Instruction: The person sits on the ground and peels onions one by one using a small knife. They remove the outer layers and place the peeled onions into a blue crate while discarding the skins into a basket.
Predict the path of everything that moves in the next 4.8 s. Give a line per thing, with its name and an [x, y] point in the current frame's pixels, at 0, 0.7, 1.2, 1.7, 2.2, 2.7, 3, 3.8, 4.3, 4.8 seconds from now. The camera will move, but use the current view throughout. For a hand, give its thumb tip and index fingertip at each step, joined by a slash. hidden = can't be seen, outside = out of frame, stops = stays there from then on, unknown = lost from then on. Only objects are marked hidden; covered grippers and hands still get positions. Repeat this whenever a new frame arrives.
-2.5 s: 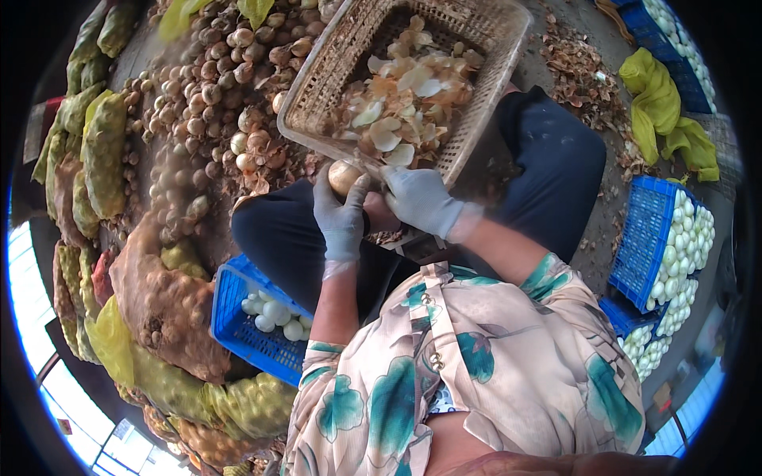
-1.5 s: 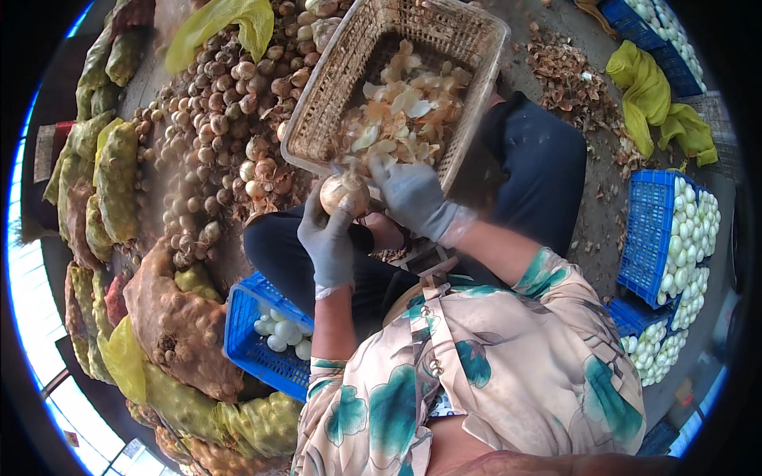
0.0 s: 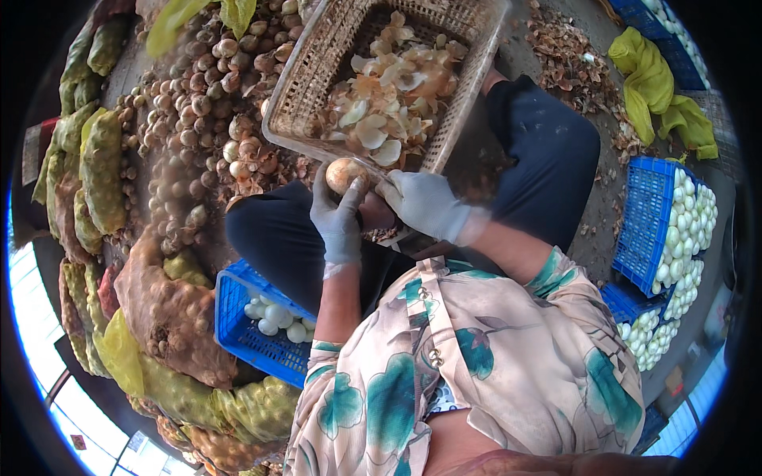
small curved knife: [376, 173] [376, 173] [377, 171] [391, 131] [399, 125] [423, 126] [374, 165] [368, 170] [397, 151] [389, 153]
medium round onion: [346, 176] [349, 173] [339, 171] [362, 168] [372, 165] [339, 163] [333, 168] [341, 167] [344, 167] [364, 168]
left hand: [356, 182]/[335, 162] [366, 177]/[335, 161] [352, 170]/[334, 156] [375, 175]/[354, 152] [391, 183]/[358, 137] [335, 180]/[341, 140] [320, 179]/[338, 148] [320, 169]/[343, 147] [333, 168]/[349, 147] [372, 173]/[364, 146]
right hand: [382, 188]/[392, 187] [380, 192]/[394, 192] [377, 186]/[392, 202] [380, 147]/[381, 157] [384, 146]/[385, 156] [410, 138]/[425, 135] [384, 174]/[384, 160] [389, 175]/[385, 149] [389, 168]/[385, 181] [386, 156]/[390, 150]

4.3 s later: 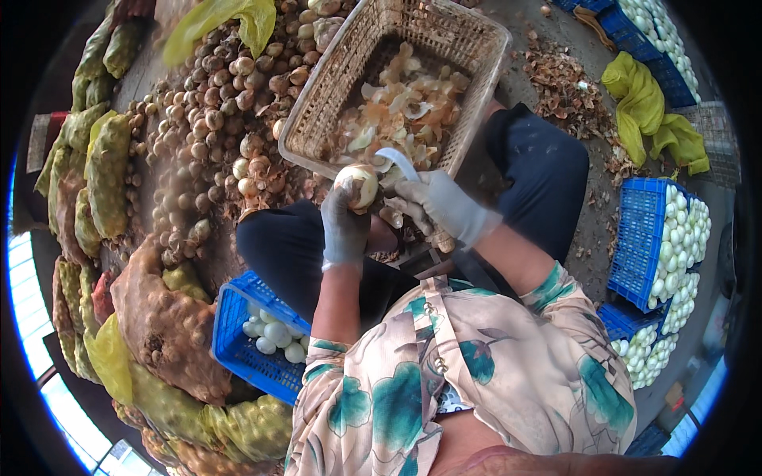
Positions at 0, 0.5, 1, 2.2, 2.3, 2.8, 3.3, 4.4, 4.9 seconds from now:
small curved knife: [407, 173] [400, 174] [421, 148] [383, 182] [384, 179] [408, 176] [406, 157] [429, 144] [450, 123]
medium round onion: [356, 186] [375, 187] [386, 188] [363, 180] [364, 180] [362, 176] [380, 184] [387, 178] [360, 186]
left hand: [347, 185]/[361, 168] [384, 191]/[375, 167] [403, 200]/[381, 162] [343, 176]/[360, 165] [346, 175]/[361, 165] [345, 177]/[364, 160] [369, 191]/[377, 165] [392, 188]/[391, 161] [339, 194]/[361, 166]
right hand: [399, 188]/[394, 201] [397, 177]/[400, 172] [412, 172]/[407, 174] [401, 195]/[399, 166] [401, 192]/[400, 163] [400, 192]/[394, 205] [398, 171]/[401, 164] [422, 167]/[416, 168] [452, 136]/[455, 150]

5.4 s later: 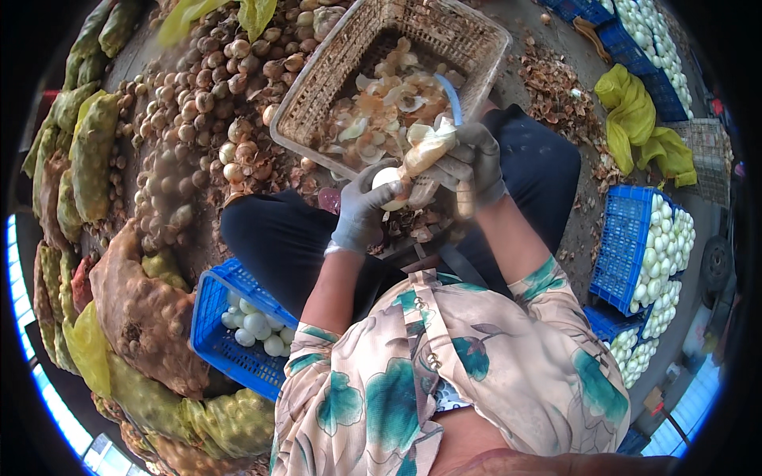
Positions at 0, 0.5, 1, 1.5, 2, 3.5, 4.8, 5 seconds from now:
small curved knife: [457, 117] [496, 97] [369, 186] [371, 173] [373, 180] [422, 131] [413, 145] [425, 127]
medium round onion: [389, 187] [362, 177] [348, 171] [355, 173] [355, 174] [377, 159] [220, 337] [218, 317]
left hand: [397, 186]/[394, 161] [334, 165]/[362, 156] [326, 162]/[348, 153] [339, 163]/[353, 160] [342, 163]/[352, 159] [349, 172]/[351, 159] [209, 332]/[208, 330] [219, 265]/[217, 262]
right hand: [459, 124]/[474, 148] [495, 97]/[496, 115] [388, 198]/[373, 164] [390, 188]/[379, 154] [391, 195]/[391, 158] [402, 150]/[400, 137] [416, 138]/[404, 148] [429, 136]/[411, 138]

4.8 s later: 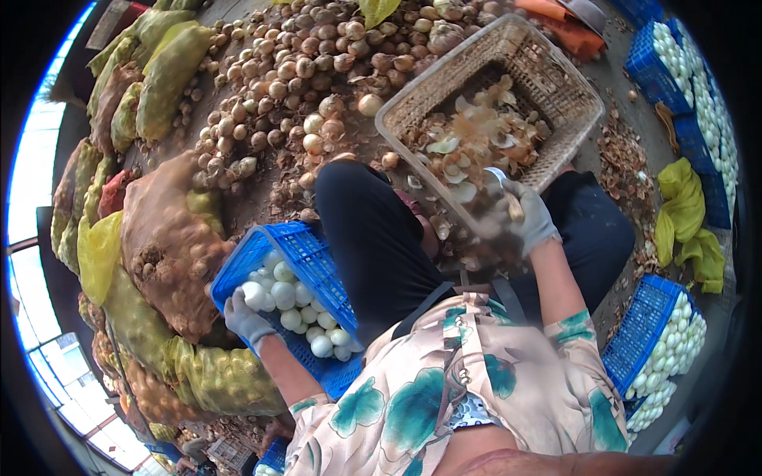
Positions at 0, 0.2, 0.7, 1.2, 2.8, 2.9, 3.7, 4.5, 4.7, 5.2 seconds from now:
small curved knife: [504, 186] [521, 175] [514, 187] [502, 184] [452, 197] [452, 196] [476, 168] [521, 180] [502, 192] [507, 180]
medium round onion: [251, 295] [258, 276] hidden hidden hidden hidden hidden hidden hidden hidden
large pale yellow onion: [370, 105] [370, 105] [374, 98] [351, 93] [432, 193] [432, 193] [447, 204] [482, 210] [472, 219] [434, 205]
left hand: [241, 287]/[240, 284] [280, 228]/[277, 224] [391, 118]/[384, 102] [333, 99]/[346, 88] [411, 181]/[418, 180] [411, 181]/[419, 180] [431, 189]/[434, 186] [469, 232]/[460, 176] [469, 231]/[464, 178] [407, 185]/[423, 189]
right hand: [508, 180]/[495, 186] [522, 184]/[505, 180] [512, 198]/[501, 197] [496, 197]/[486, 196] [452, 216]/[463, 207] [451, 213]/[464, 202] [463, 184]/[462, 186] [507, 204]/[492, 200] [502, 210]/[485, 205] [502, 200]/[500, 206]

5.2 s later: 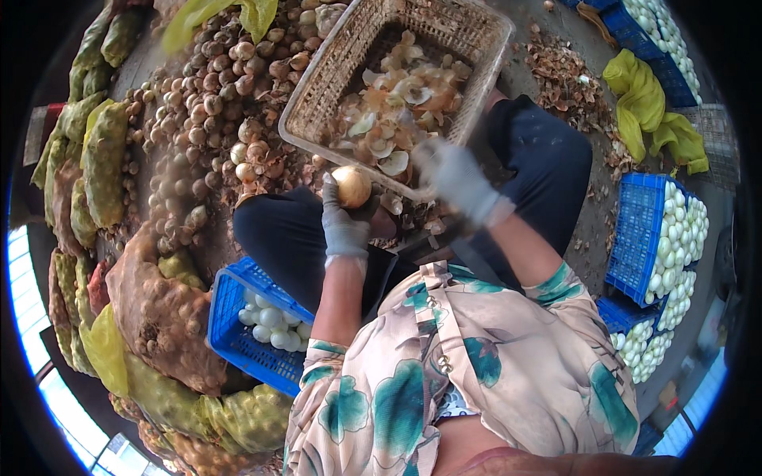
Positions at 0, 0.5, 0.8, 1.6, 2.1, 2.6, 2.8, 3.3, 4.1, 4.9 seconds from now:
small curved knife: [416, 131] [377, 188] [369, 179] [384, 152] [415, 123] [418, 130] [453, 100] [402, 144] [417, 127] [400, 160]
large pale yellow onion: [350, 186] [352, 184] [353, 186] [368, 165] [378, 168] [379, 162] [367, 163] [378, 164] [391, 162] [365, 163]
left hand: [324, 177]/[344, 173] [328, 173]/[345, 169] [329, 173]/[348, 169] [346, 153]/[362, 147] [352, 153]/[374, 146] [342, 151]/[376, 138] [334, 154]/[363, 142] [352, 149]/[374, 141] [365, 150]/[381, 139] [362, 171]/[363, 142]
right hand: [416, 152]/[420, 159] [379, 199]/[388, 196] [383, 196]/[387, 192] [391, 176]/[395, 169] [395, 143]/[398, 150] [415, 157]/[411, 164] [438, 121]/[434, 123] [388, 166]/[392, 149] [400, 134]/[402, 145] [401, 175]/[417, 178]

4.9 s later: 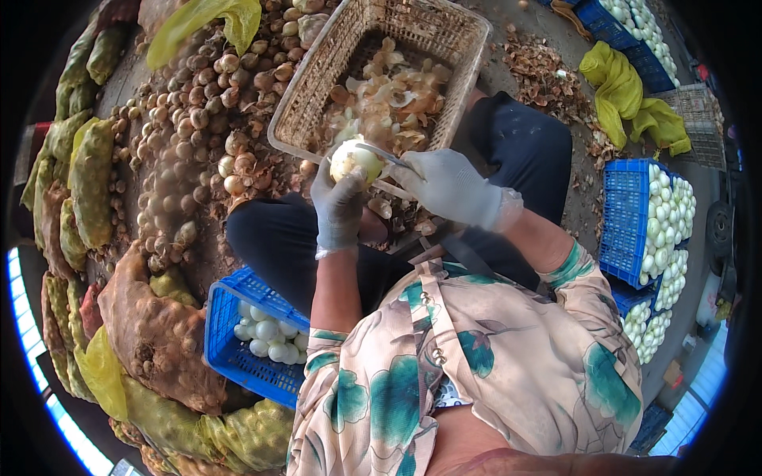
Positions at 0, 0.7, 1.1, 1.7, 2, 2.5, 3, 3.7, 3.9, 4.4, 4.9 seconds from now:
small curved knife: [391, 158] [368, 167] [367, 162] [379, 160] [402, 137] [405, 115] [430, 102] [389, 154] [403, 143] [394, 148] [406, 122]
large pale yellow onion: [356, 164] [341, 164] [346, 165] [348, 162] [356, 165] [371, 166] [365, 173] [363, 170] [374, 173] [379, 178] [374, 165]
left hand: [354, 171]/[352, 145] [324, 163]/[331, 148] [332, 162]/[334, 149] [348, 158]/[341, 149] [358, 164]/[349, 151] [366, 174]/[366, 143] [355, 176]/[364, 148] [360, 172]/[360, 149] [371, 178]/[364, 146] [383, 191]/[371, 148] [388, 178]/[363, 143]
right hand: [393, 172]/[408, 175] [385, 184]/[389, 172] [391, 176]/[389, 152] [394, 170]/[396, 159] [397, 152]/[401, 163] [387, 136]/[384, 139] [410, 118]/[422, 121] [396, 176]/[397, 155] [396, 158]/[394, 160] [391, 164]/[391, 152] [389, 144]/[389, 149]

